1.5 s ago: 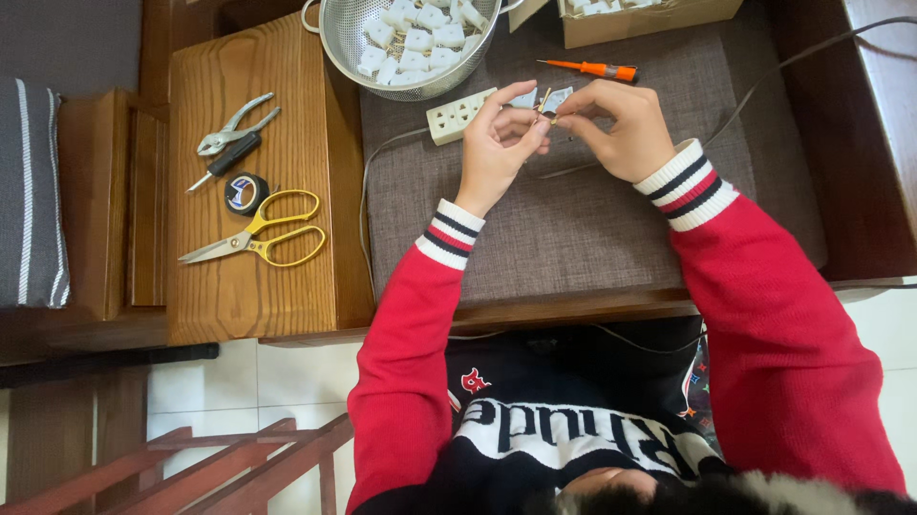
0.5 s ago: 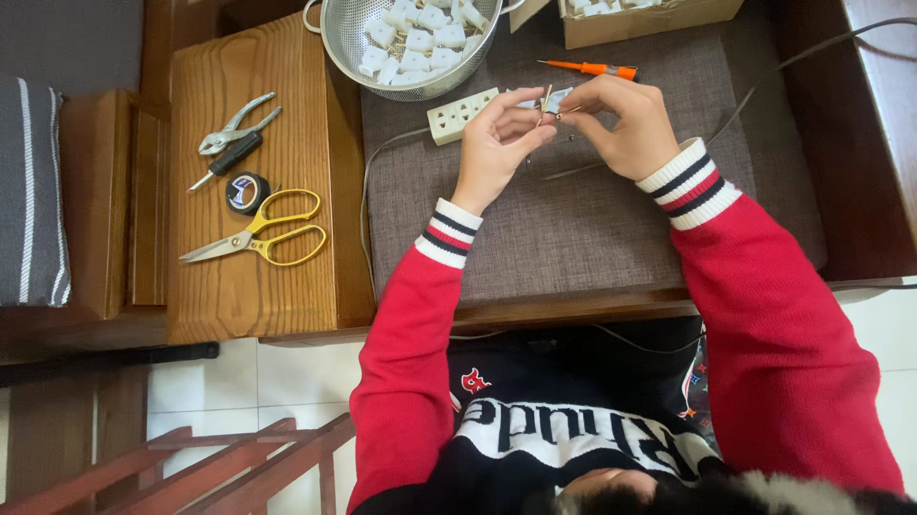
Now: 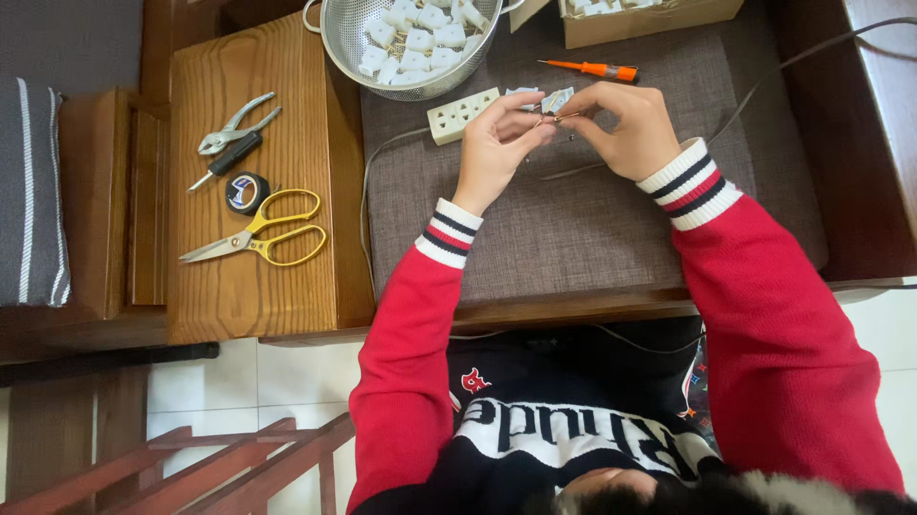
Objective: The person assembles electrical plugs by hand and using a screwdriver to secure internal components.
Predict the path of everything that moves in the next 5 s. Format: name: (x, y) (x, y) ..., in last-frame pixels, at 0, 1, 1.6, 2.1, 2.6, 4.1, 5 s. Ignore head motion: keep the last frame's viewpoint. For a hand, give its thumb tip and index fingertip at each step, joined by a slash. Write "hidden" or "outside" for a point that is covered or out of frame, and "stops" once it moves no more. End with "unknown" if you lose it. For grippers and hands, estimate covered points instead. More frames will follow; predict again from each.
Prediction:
brass plug pin: (542, 113) (551, 99) (536, 97) (551, 116) hidden (534, 94) (532, 93)
left hand: (553, 130)/(543, 98) (546, 122)/(561, 117) (546, 122)/(546, 117) (547, 123)/(551, 115) (554, 131)/(554, 120) (534, 117)/(540, 113) (530, 115)/(537, 109)

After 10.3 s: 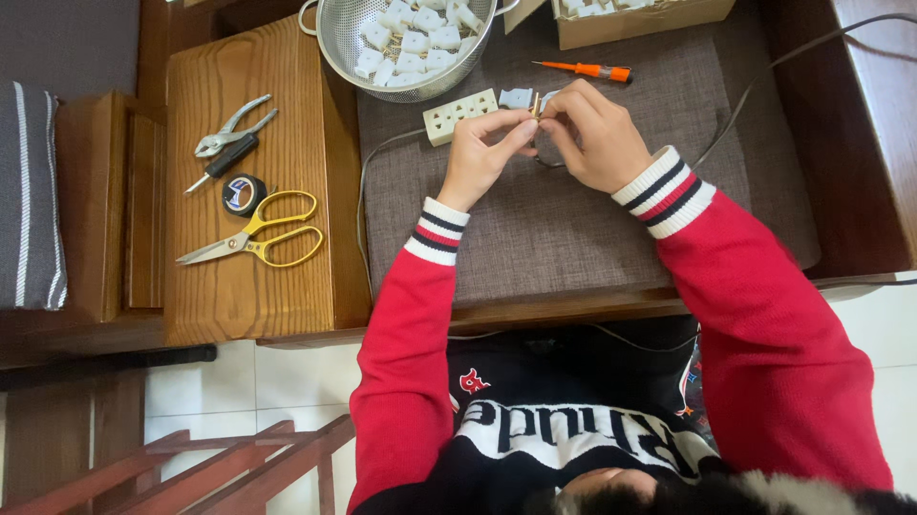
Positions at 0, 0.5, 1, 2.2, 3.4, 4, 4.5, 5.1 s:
orange screwdriver: (587, 69) (587, 69) (587, 69) (587, 69) (587, 69) (597, 52) (584, 83) (583, 86)
dark electrical cord: (719, 137) (719, 136) (718, 137) (719, 137) (721, 135) (732, 124) stops
brass plug pin: (534, 104) (535, 103) (539, 105) (537, 100) (528, 97) (515, 90) stops
brass plug pin: (540, 107) (542, 107) (542, 109) (544, 104) (534, 100) (518, 89) stops
left hand: (533, 127)/(539, 120) (534, 126)/(538, 119) (538, 128)/(541, 123) (535, 124)/(541, 118) (528, 117)/(535, 114) (514, 106)/(524, 102) stops
right hand: (548, 119)/(550, 119) (551, 113)/(552, 111) (550, 102)/(550, 111) (551, 107)/(549, 108) (583, 75)/(585, 76) (619, 61)/(613, 50) (602, 73)/(606, 77) (599, 75)/(602, 78)

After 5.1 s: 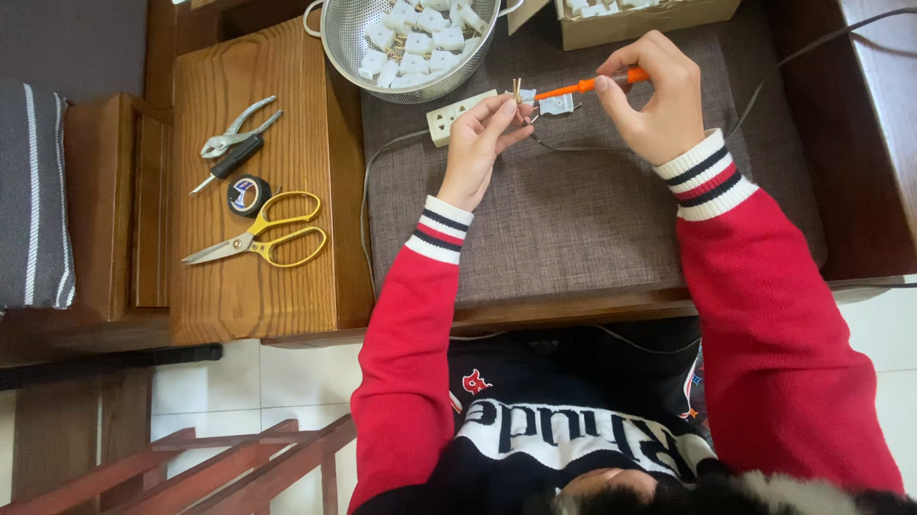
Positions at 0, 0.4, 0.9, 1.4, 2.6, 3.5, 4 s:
orange screwdriver: (585, 86) (579, 91) (583, 90) (580, 89) (601, 57) (576, 86) (575, 87)
right hand: (602, 74)/(605, 78) (591, 81)/(597, 83) (604, 73)/(603, 79) (596, 85)/(604, 81) (613, 58)/(613, 55) (585, 86)/(588, 82) (582, 88)/(586, 83)

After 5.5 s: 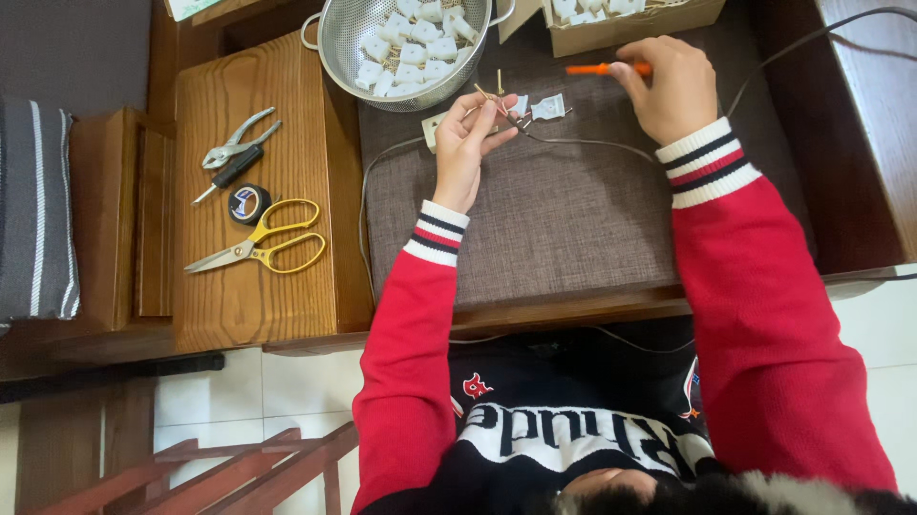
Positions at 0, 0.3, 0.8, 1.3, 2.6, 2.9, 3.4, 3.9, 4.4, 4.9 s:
orange screwdriver: (600, 69) (579, 105) (566, 95) stops
dark electrical cord: (732, 109) (723, 119) (711, 125) (709, 132) (690, 144) (689, 143) (710, 160) (719, 161) stops
brass plug pin: (483, 93) (477, 90) hidden hidden (474, 85) (464, 85) (479, 95) (493, 104) (509, 113) hidden
brass plug pin: (500, 82) (494, 81) hidden hidden (481, 79) (473, 80) hidden hidden hidden hidden
left hand: (492, 104)/(496, 100) (488, 105)/(490, 100) (516, 118)/(515, 109) (527, 118)/(524, 108) (489, 89)/(487, 77) (484, 83)/(481, 79) (519, 113)/(513, 107) (525, 118)/(519, 104) (524, 118)/(519, 100) (522, 111)/(520, 100)
right hand: (613, 64)/(621, 55) (580, 86)/(583, 79) (519, 98)/(521, 99) (532, 100)/(526, 91) (528, 143)/(522, 142) (527, 139)/(520, 137) (522, 132)/(519, 120) (530, 131)/(525, 128) stops

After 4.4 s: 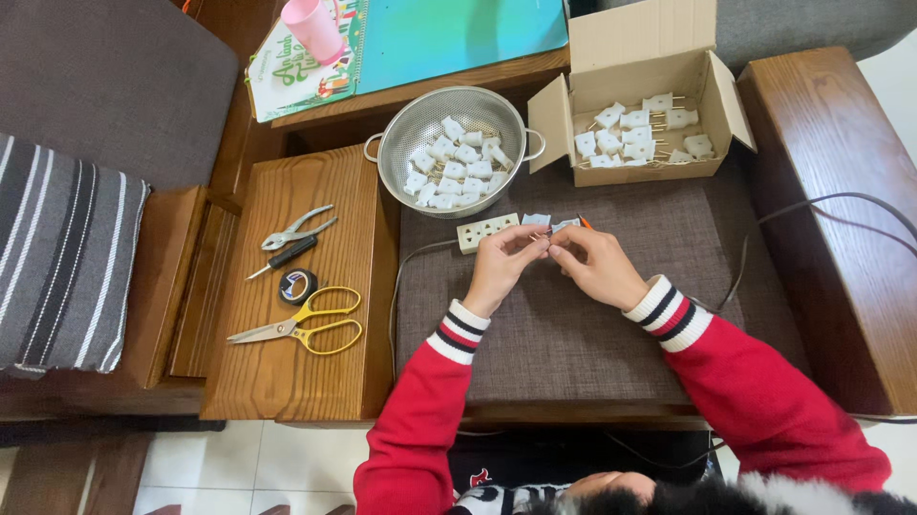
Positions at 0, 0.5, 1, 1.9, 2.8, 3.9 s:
dark electrical cord: (724, 300) (724, 300) (722, 302) (723, 296) (741, 285) (711, 254)
brass plug pin: (537, 237) hidden hidden hidden (586, 187) (554, 177)
brass plug pin: hidden hidden hidden hidden (599, 181) (561, 176)
white plug casing half: (536, 220) (536, 220) (536, 220) (536, 220) (541, 208) (549, 186)
left hand: (550, 243)/(547, 227) (549, 237)/(548, 228) (547, 236)/(542, 225) (543, 238)/(538, 222) (538, 199)/(554, 190) (548, 187)/(548, 166)
right hand: (556, 251)/(548, 249) (554, 249)/(549, 248) (553, 247)/(551, 242) (552, 244)/(550, 231) (600, 193)/(599, 188) (562, 185)/(563, 174)

